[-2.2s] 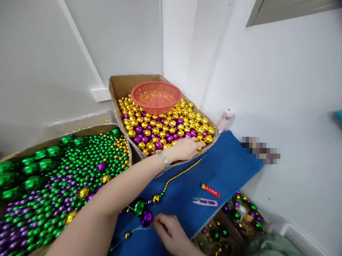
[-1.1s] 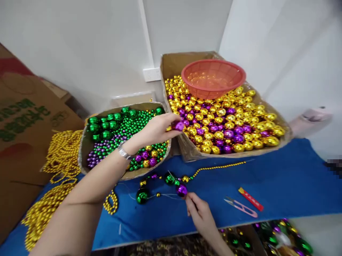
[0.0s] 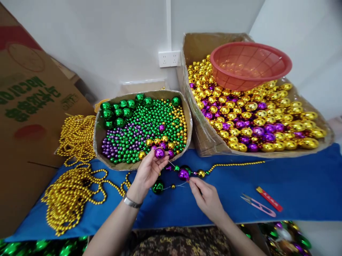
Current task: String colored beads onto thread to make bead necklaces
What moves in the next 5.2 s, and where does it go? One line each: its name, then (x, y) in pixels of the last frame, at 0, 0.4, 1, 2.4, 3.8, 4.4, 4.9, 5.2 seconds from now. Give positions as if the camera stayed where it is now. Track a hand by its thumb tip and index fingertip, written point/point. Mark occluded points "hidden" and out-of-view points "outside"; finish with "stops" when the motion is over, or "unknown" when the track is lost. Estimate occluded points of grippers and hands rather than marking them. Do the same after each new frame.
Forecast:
partly strung bead necklace: (174, 171) (173, 172) (173, 171) (173, 173) (175, 173) (177, 173) (178, 175) (182, 174)
medium purple bead: (159, 152) (159, 154) (162, 156) (170, 154) stops
medium purple bead: (184, 174) (182, 175) (183, 175) (184, 177) (183, 177) (184, 179) (183, 181) (189, 180)
medium gold bead: (142, 155) (142, 155) (142, 155) (153, 154) (168, 163) (168, 165) (172, 167) (181, 165)
left hand: (155, 149)/(162, 149) (153, 149)/(162, 151) (158, 152)/(163, 153) (152, 155)/(155, 146) (168, 164)/(168, 157) (170, 169)/(167, 158) (175, 171)/(173, 160) (175, 164)/(180, 155)

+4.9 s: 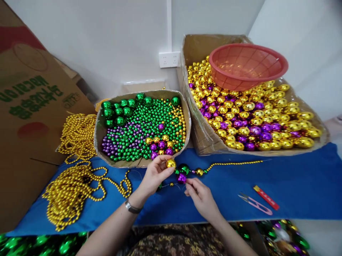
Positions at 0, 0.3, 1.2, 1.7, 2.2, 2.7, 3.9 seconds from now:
partly strung bead necklace: (177, 173) (181, 172) (173, 170) (174, 170) (174, 169) (173, 168) (171, 170)
medium purple bead: (182, 178) (188, 178) (193, 174) (194, 173) (195, 173) (193, 172) (191, 175)
medium gold bead: (171, 164) (180, 163) (185, 158) (186, 156) (187, 156) (185, 155) (182, 159)
left hand: (174, 168)/(172, 158) (174, 161)/(178, 153) (176, 134)/(179, 134) (176, 138)/(177, 139) (179, 137)/(179, 133) (177, 138)/(177, 135) (133, 144)/(134, 145)
right hand: (188, 184)/(184, 184) (191, 182)/(189, 185) (197, 180)/(194, 181) (197, 179)/(195, 181) (199, 180)/(195, 181) (196, 179)/(194, 182) (193, 183)/(191, 183)

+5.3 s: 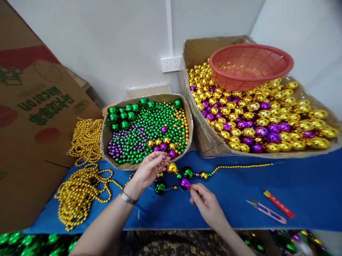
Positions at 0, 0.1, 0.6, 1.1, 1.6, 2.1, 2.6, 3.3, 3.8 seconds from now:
partly strung bead necklace: (179, 176) (179, 176) (185, 174) (189, 179) (175, 172) (172, 170) stops
long beading needle: (178, 175) (178, 175) (187, 185) (201, 178) (219, 168) outside (324, 178) (234, 168) (217, 155)
medium purple bead: (184, 184) (185, 184) (191, 190) (193, 186) hidden hidden hidden hidden (144, 184)
medium gold bead: (172, 169) (172, 168) (183, 179) hidden hidden hidden (164, 189) (156, 187) (156, 187)
small purple bead: (164, 156) (164, 157) (180, 173) hidden hidden hidden (165, 187) stops
left hand: (163, 156)/(164, 154) (163, 156)/(165, 155) (179, 172)/(180, 172) (203, 177)/(207, 175) (210, 211)/(211, 203) (174, 190)/(180, 187) (154, 190)/(162, 184) (164, 170)/(165, 170) (198, 182)/(197, 186)
right hand: (191, 189)/(187, 191) (192, 189)/(188, 191) (195, 192)/(193, 189) (202, 186)/(197, 179) (214, 190)/(208, 192) (317, 188)/(310, 190) (301, 177)/(296, 177) (227, 177)/(220, 175) (213, 171)/(206, 169)

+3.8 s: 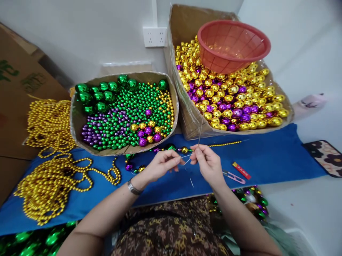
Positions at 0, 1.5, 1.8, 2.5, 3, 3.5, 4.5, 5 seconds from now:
long beading needle: (200, 133) (178, 144) (176, 149) (155, 156) (144, 154) (148, 153) stops
large green bead: hidden (85, 112) (85, 112) (92, 108) (109, 128) (122, 138) (121, 140) (124, 143)
left hand: (182, 159)/(181, 163) (147, 142)/(146, 137) (144, 142)/(143, 133) (106, 110)/(99, 104) (104, 122)/(116, 122) (120, 133)/(128, 129) (116, 134)/(126, 131) (125, 140)/(131, 137)
right hand: (196, 148)/(190, 147) (187, 162)/(181, 162) (184, 164)/(179, 163) (163, 167)/(159, 166) (155, 165)/(150, 163) (160, 166)/(155, 164) (161, 168)/(156, 167) (159, 166)/(154, 166)

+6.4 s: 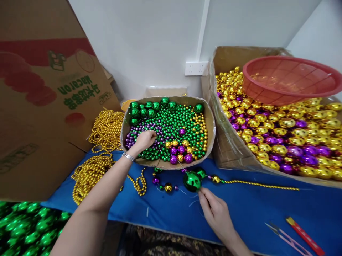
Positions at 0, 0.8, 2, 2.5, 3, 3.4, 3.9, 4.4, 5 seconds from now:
long beading needle: (190, 178) (187, 179) (187, 172) (190, 174) (194, 176) (197, 178) (194, 177) stops
large green bead: (192, 181) (190, 183) (191, 180) (194, 181) (197, 183) (200, 184) (197, 183) stops
left hand: (155, 138)/(156, 137) (153, 142)/(153, 145) unknown

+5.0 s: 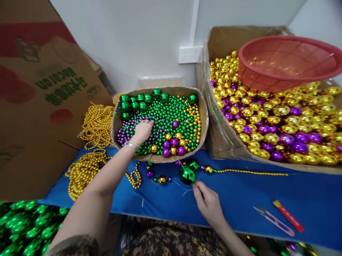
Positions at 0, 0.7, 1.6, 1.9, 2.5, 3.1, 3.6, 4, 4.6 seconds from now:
long beading needle: (185, 171) (185, 171) (184, 169) (186, 170) (184, 170) (185, 171) (184, 170) (186, 169) (194, 168)
large green bead: (187, 174) (187, 175) (187, 174) (189, 175) (187, 175) (188, 176) (188, 176) (189, 176) (197, 175)
left hand: (150, 126)/(152, 126) (149, 134)/(153, 131) (160, 133)/(157, 131) (158, 133)/(158, 131) (155, 128)/(156, 128) (156, 140)/(158, 137) (153, 140)/(159, 138) (175, 133)/(176, 132) (191, 122)/(193, 118)
right hand: (194, 186)/(191, 189) (194, 187)/(191, 190) (194, 187)/(191, 190) (196, 188)/(193, 190) (195, 188)/(191, 191) (195, 188)/(192, 192) (195, 188)/(192, 190) (196, 187)/(193, 192) (205, 188)/(201, 191)

